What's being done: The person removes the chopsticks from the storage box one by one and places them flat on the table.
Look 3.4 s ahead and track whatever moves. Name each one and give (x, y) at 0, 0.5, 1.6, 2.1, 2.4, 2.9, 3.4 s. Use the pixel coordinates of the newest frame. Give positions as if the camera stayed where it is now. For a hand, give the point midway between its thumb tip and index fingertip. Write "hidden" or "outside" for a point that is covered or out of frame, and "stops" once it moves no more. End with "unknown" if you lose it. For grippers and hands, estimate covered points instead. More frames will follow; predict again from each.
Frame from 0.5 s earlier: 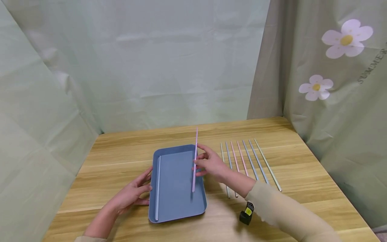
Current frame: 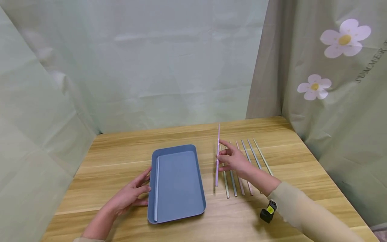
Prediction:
purple chopstick: (218, 155) (241, 155) (274, 153) (274, 161) stops
right hand: (212, 149) (236, 150) (267, 149) (266, 155) (266, 158) (266, 158) (262, 146)

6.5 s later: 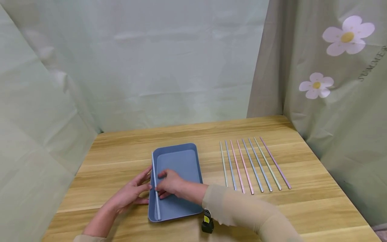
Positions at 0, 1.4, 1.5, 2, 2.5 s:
light blue chopstick: (156, 186) (209, 155) (215, 154) (241, 151) (265, 144)
right hand: (149, 183) (203, 151) (208, 151) (234, 149) (258, 142)

